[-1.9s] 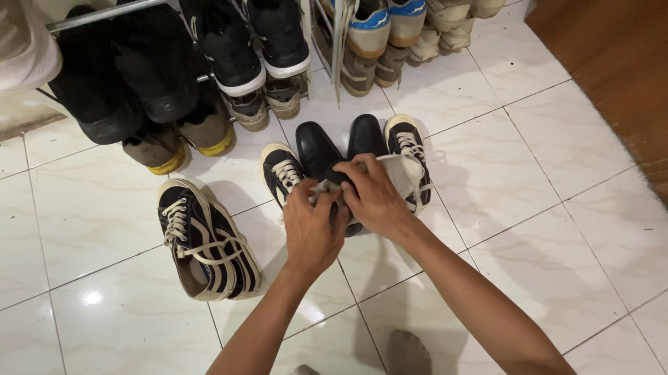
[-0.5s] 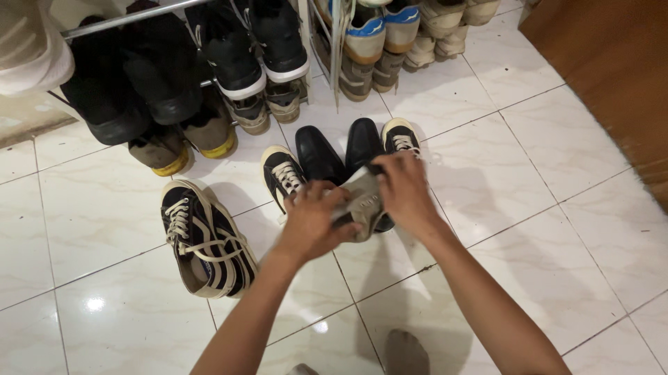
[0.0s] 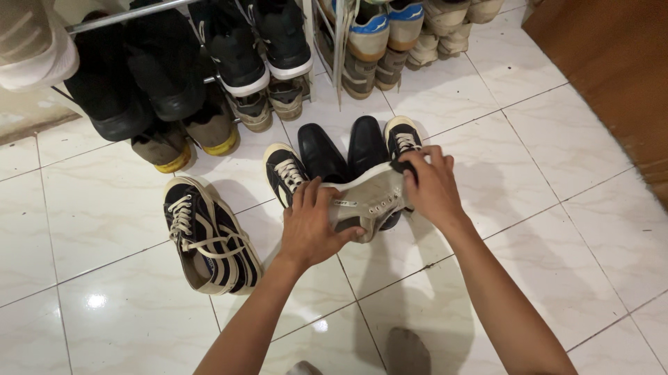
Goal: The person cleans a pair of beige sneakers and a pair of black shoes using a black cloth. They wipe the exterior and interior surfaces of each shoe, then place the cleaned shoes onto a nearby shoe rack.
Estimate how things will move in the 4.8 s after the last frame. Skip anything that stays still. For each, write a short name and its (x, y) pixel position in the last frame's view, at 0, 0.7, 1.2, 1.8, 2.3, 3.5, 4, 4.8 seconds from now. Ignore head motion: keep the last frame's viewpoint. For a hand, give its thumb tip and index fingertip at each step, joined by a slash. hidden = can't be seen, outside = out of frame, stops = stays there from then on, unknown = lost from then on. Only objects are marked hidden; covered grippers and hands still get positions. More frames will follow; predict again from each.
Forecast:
beige sneaker without laces: (365, 201) (363, 204) (371, 198) (357, 181) (351, 201) (341, 194) (345, 195) (338, 191)
black cleaning cloth: (402, 165) (361, 179) (426, 160) (375, 178) (365, 191) (369, 179) (391, 171) (371, 175)
left hand: (361, 234)/(337, 191) (364, 235)/(328, 186) (364, 230)/(329, 185) (342, 206)/(321, 177) (321, 184)/(319, 184) (316, 199)/(309, 187) (318, 198)/(312, 188) (315, 193)/(306, 180)
right hand: (408, 176)/(401, 161) (366, 185)/(357, 174) (429, 167)/(429, 153) (370, 195)/(375, 180) (365, 206)/(368, 190) (369, 200)/(373, 183) (390, 186)/(392, 169) (373, 196)/(371, 179)

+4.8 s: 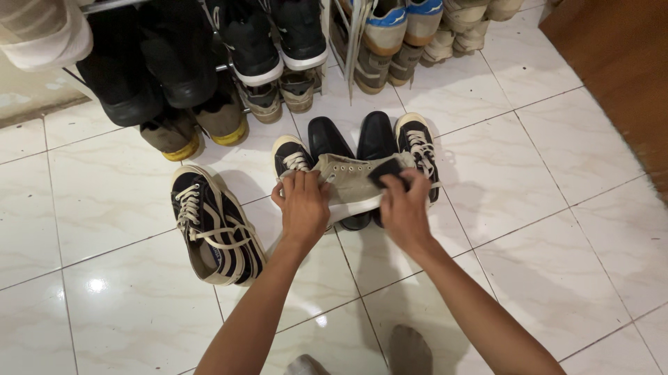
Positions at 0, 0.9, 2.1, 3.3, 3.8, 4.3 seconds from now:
black cleaning cloth: (385, 172) (390, 168) (401, 165) (365, 183) (422, 163) (367, 176)
left hand: (328, 188)/(319, 174) (325, 189)/(321, 176) (329, 197)/(318, 184) (340, 205)/(328, 210) (324, 195)/(313, 184) (302, 191)/(304, 180)
right hand: (385, 193)/(385, 176) (393, 191)/(389, 174) (403, 180)/(407, 166) (370, 201)/(368, 184) (420, 177)/(424, 158) (370, 187)/(369, 155)

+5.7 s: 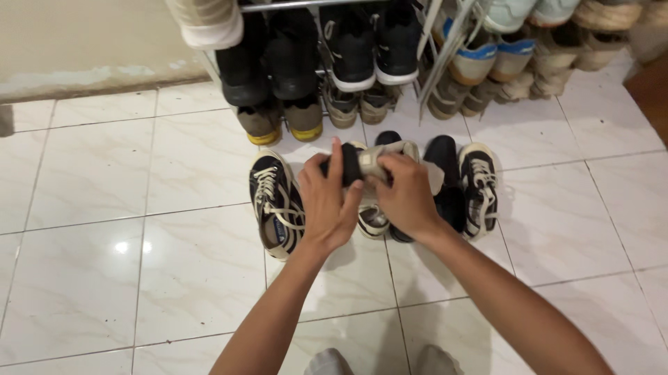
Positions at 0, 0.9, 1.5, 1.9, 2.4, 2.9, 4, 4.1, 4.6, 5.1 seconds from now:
beige sneaker without laces: (384, 167) (383, 195) (369, 193) (371, 200) (338, 144) (322, 142) outside outside outside outside
black cleaning cloth: (347, 165) (355, 150) (338, 143) (364, 162) (310, 156) (290, 175) (270, 48) (269, 41) (260, 17) (272, 12)
left hand: (357, 186)/(333, 142) (377, 163)/(367, 136) (346, 157)/(332, 126) (366, 181)/(366, 146) (316, 161)/(299, 131) (333, 192)/(280, 143) (293, 70)/(258, 11) (291, 62)/(257, 5) (282, 30)/outside (298, 23)/outside
right hand: (371, 180)/(376, 170) (375, 190)/(365, 185) (386, 188)/(378, 191) (366, 186)/(369, 174) (370, 166)/(355, 152) (341, 156)/(363, 105) (299, 76)/outside (298, 68)/outside (293, 43)/outside (315, 31)/outside

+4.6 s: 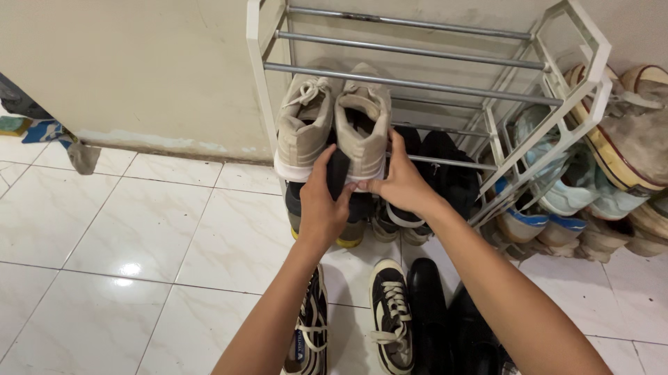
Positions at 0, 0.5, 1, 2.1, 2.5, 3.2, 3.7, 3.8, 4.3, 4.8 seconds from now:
beige sneaker without laces: (362, 125) (358, 154) stops
black cleaning cloth: (337, 172) (353, 185) (461, 291) (464, 355) (460, 326) (455, 363) (470, 374) (468, 374) (465, 369) (489, 373)
black leather dress shoe: (472, 333) (472, 333) (472, 333) (468, 330) (452, 323) (386, 327) (402, 336) (399, 335) (403, 337) (407, 339)
left hand: (354, 184)/(333, 145) (374, 195)/(348, 153) (482, 313)/(467, 269) (472, 370)/(472, 331) (473, 342)/(467, 301) (460, 350)/(436, 314) outside/(407, 336) outside/(402, 339) outside/(405, 359) outside/(403, 356)
right hand: (358, 186)/(384, 124) (382, 182)/(407, 136) (478, 306)/(484, 270) outside outside (463, 357)/(471, 367) (481, 370)/(479, 366) (480, 365)/(477, 356) (433, 368)/(451, 355) (472, 374)/(479, 356)

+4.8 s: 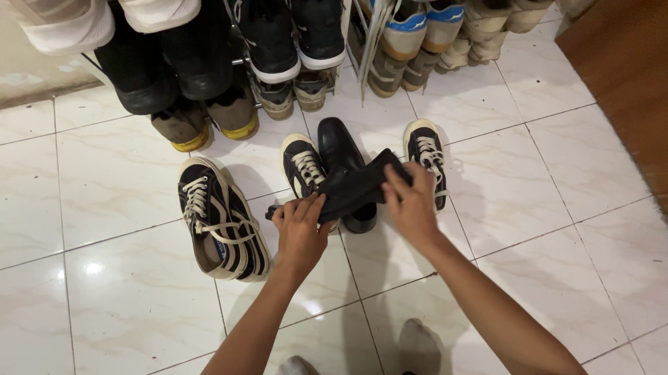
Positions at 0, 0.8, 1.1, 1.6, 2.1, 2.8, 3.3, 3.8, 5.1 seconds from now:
black cleaning cloth: (398, 177) (384, 178) (403, 178) (353, 192) (363, 209) (392, 192) (362, 188) (366, 182) (357, 188)
black leather dress shoe: (342, 193) (343, 193) (345, 193) (340, 192) (340, 194) (339, 193) (337, 198) (337, 200) (356, 187)
left hand: (331, 224)/(322, 196) (336, 224)/(317, 196) (331, 221)/(309, 194) (328, 227)/(301, 190) (328, 224)/(306, 194) (329, 223)/(316, 202) (328, 224)/(309, 197) (328, 222)/(310, 196) (340, 205)/(324, 174)
right hand: (385, 185)/(386, 167) (374, 189)/(370, 173) (393, 185)/(394, 167) (343, 213)/(334, 197) (355, 218)/(351, 201) (382, 195)/(384, 182) (353, 202)/(348, 187) (359, 193)/(355, 180) (347, 208)/(345, 194)

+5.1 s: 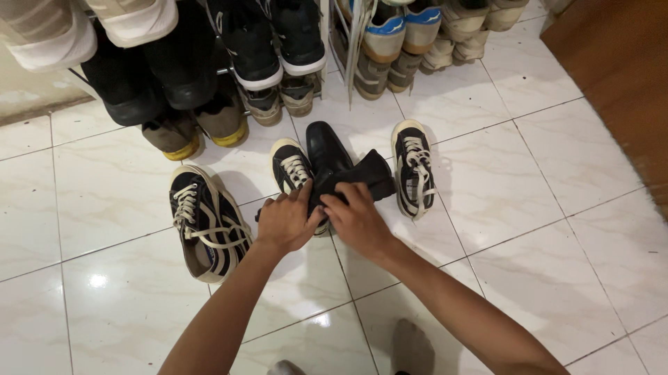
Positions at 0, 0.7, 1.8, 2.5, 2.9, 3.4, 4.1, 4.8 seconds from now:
black cleaning cloth: (336, 192) (354, 203) (361, 166) (328, 200) (394, 166) (334, 193) (344, 201) (392, 173)
left hand: (321, 210)/(305, 179) (321, 205)/(307, 180) (314, 216)/(302, 189) (317, 217)/(304, 187) (316, 213)/(303, 187) (315, 214)/(302, 188) (314, 216)/(305, 189) (301, 209)/(303, 187)
right hand: (328, 212)/(325, 198) (344, 217)/(341, 204) (352, 180)/(352, 173) (318, 219)/(314, 213) (385, 176)/(388, 169) (322, 214)/(321, 207) (337, 215)/(336, 206) (388, 186)/(387, 178)

